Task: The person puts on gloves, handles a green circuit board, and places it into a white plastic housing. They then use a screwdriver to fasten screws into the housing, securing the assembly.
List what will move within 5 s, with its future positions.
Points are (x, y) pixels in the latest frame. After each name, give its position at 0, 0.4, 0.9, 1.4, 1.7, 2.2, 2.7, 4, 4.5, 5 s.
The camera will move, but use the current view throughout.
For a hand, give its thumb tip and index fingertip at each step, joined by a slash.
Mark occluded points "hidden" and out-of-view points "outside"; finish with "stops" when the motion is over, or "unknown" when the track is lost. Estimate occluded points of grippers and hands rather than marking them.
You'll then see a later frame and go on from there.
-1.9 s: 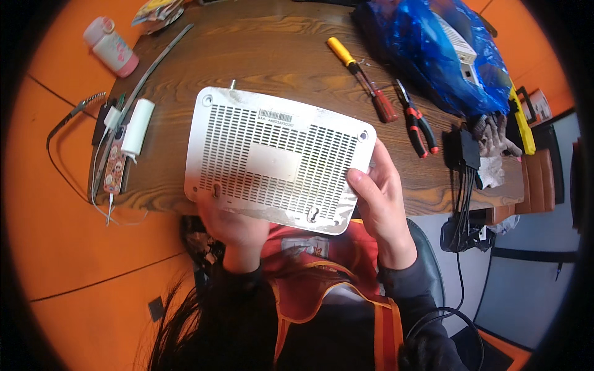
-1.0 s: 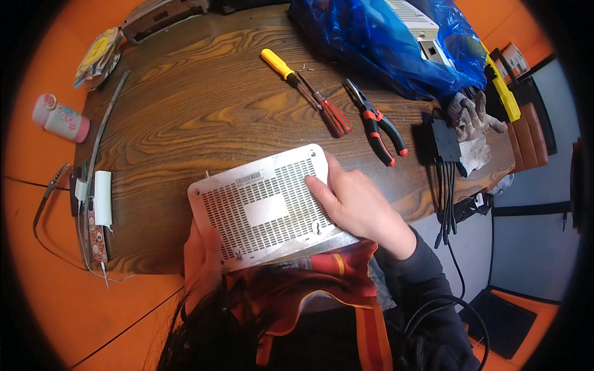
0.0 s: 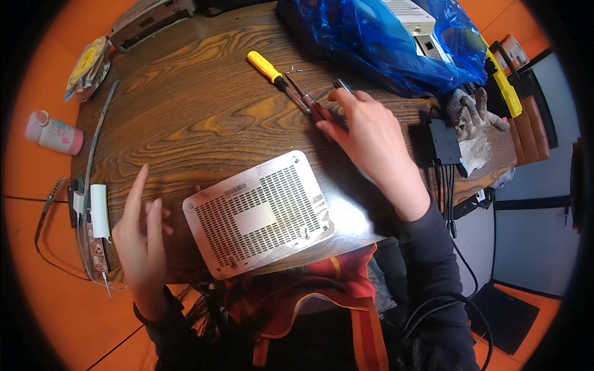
yellow-handled screwdriver: (277, 80) (277, 80) (277, 84) (267, 83) (305, 72) (354, 63) (323, 94) (306, 143) (293, 148) (295, 147)
red-handled screwdriver: (315, 108) (320, 109) (325, 106) (320, 113) stops
small silver screw: hidden (288, 72) (288, 72) (288, 72) (286, 72) (283, 73) (204, 114) (219, 140) (198, 131) (197, 127)
left hand: (154, 203)/(143, 165) (244, 101)/(255, 81) (283, 71)/(281, 63) (252, 79)/(262, 69) (306, 84)/(304, 69) (283, 78)/(282, 70) (195, 111)/(207, 109) (206, 137)/(216, 144) (172, 127)/(204, 122) (174, 130)/(200, 123)
right hand: (327, 123)/(336, 101) (336, 137)/(338, 116) (343, 127)/(348, 118) (336, 121)/(349, 102) (325, 104)/(338, 62) (367, 75)/(361, 61) (351, 114)/(352, 86) (328, 153)/(326, 140) (303, 179)/(302, 165) (309, 177)/(310, 160)

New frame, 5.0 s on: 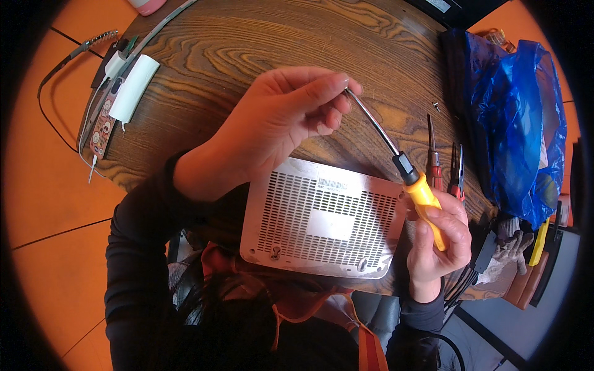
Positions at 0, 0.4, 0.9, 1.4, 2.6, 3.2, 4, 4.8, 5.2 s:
yellow-handled screwdriver: (416, 185) (435, 181) (478, 189) (438, 230) (351, 221) (370, 189) (324, 137) (299, 150) (300, 171)
small silver screw: (346, 87) (368, 74) (401, 103) (320, 188) (277, 166) (281, 167) (260, 168) (246, 168) (248, 171)
left hand: (332, 72)/(358, 89) (270, 40)/(329, 56) (321, 282)/(359, 264) (331, 281)/(362, 265) (336, 285)/(365, 261) (337, 283)/(360, 260) (331, 283)/(362, 262) (328, 286)/(363, 263) (324, 284)/(361, 265)
right hand: (407, 220)/(422, 209) (433, 215)/(442, 202) (487, 222)/(509, 204) (465, 296)/(542, 200) (355, 329)/(512, 245) (422, 330)/(545, 159) (345, 143)/outside (325, 222)/(321, 81) (308, 206)/(329, 91)

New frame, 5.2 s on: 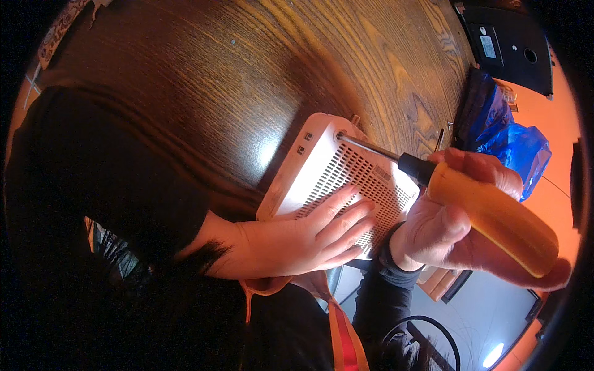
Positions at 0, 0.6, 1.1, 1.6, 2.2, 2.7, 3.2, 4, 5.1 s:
yellow-handled screwdriver: (439, 181) (443, 173) (435, 173) (429, 161) (469, 209) (473, 215) (477, 225) (481, 233) (458, 227)
small silver screw: hidden hidden hidden hidden (472, 142) (454, 126) (485, 193) (485, 199) (431, 203)
left hand: (314, 255)/(355, 241) (319, 258)/(358, 241) (315, 256)/(356, 241) (312, 257)/(356, 242) (391, 163)/(402, 153) (437, 108)/(441, 104) (477, 160)/(475, 150) (472, 161)/(472, 156) (319, 275)/(350, 270)
right hand: (452, 225)/(511, 153) (458, 210)/(532, 163) (447, 175)/(555, 180) (472, 173)/(555, 169) (477, 220)/(485, 234) (483, 227)/(487, 230) (482, 236)/(482, 252) (483, 240)/(484, 267) (467, 229)/(506, 258)

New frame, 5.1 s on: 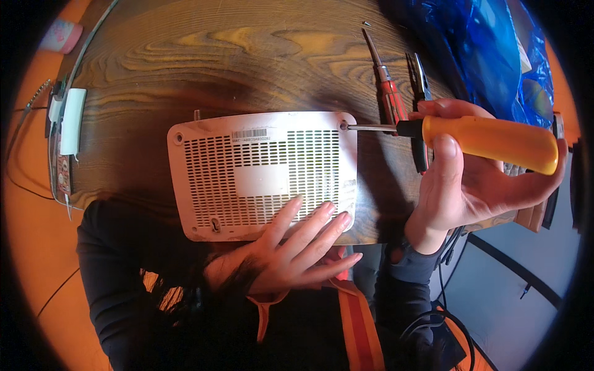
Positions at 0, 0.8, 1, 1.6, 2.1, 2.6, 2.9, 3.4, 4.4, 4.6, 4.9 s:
yellow-handled screwdriver: (429, 131) (426, 127) (432, 126) (438, 125) (437, 132) (432, 133) (429, 125) (433, 125) (472, 106) (486, 105) (479, 100)
left hand: (318, 266)/(352, 250) (329, 268)/(361, 254) (330, 271)/(365, 255) (330, 269)/(368, 257) (331, 269)/(368, 257) (332, 270)/(367, 257) (331, 273)/(365, 255) (329, 275)/(363, 257) (333, 327)/(349, 329) (380, 354)/outside (371, 321)/(390, 329)
right hand: (447, 123)/(559, 134) (445, 129)/(558, 121) (461, 138)/(565, 138) (460, 118)/(562, 117) (469, 122)/(563, 125) unknown

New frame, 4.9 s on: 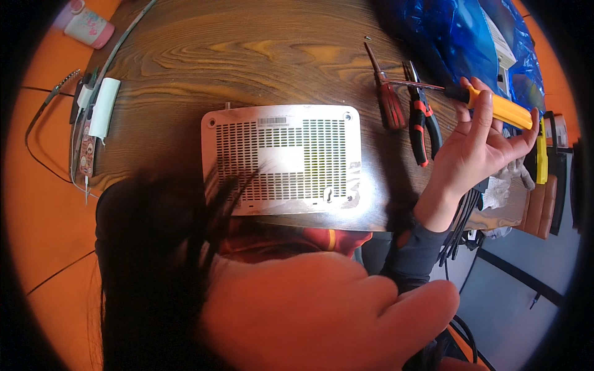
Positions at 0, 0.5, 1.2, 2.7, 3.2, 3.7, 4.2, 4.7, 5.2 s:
yellow-handled screwdriver: (473, 97) (480, 104) (478, 104) (478, 196) (433, 215) (413, 209) (414, 209) (415, 215) (410, 203)
small silver screw: (368, 37) (371, 37) (401, 46) (378, 163) (362, 207) (355, 204) stops
left hand: (392, 295)/(411, 299) (363, 37)/(358, 31) (383, 34)/(387, 36) (301, 238)/(309, 204) (298, 228)/(307, 204) (301, 229)/(310, 205) (306, 229)/(311, 204) stops
right hand: (487, 92)/(527, 107) (496, 104)/(529, 127) (491, 105)/(527, 132) (493, 204)/(554, 221) (439, 209)/(541, 218) (423, 209)/(539, 211) (427, 220)/(549, 183) (429, 227)/(538, 205) (431, 217)/(543, 186)

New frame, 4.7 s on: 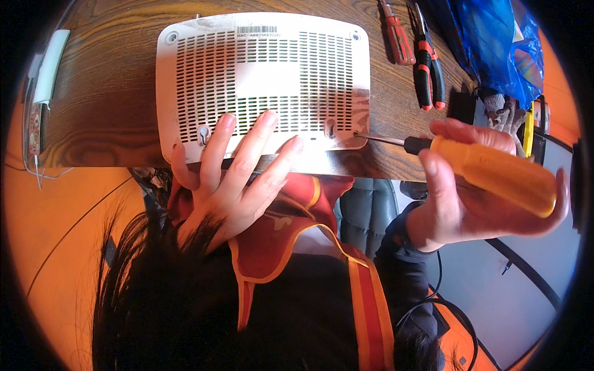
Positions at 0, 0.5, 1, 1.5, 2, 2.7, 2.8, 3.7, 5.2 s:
yellow-handled screwdriver: (437, 150) (431, 134) (436, 143) (432, 157) (428, 152) (464, 190) (448, 194) (436, 209) (431, 248)
left hand: (280, 174)/(290, 143) (282, 170)/(293, 142) (280, 170)/(289, 144) (275, 176)/(281, 145) (274, 173)/(280, 145) outside outside outside (231, 152)/(225, 157)
right hand: (462, 164)/(564, 161) (471, 150)/(567, 144) (457, 144)/(559, 158) (452, 148)/(557, 181) (435, 156)/(557, 184) (479, 199)/(508, 208) (460, 203)/(496, 211) (446, 212)/(481, 215) (440, 312)/(529, 307)

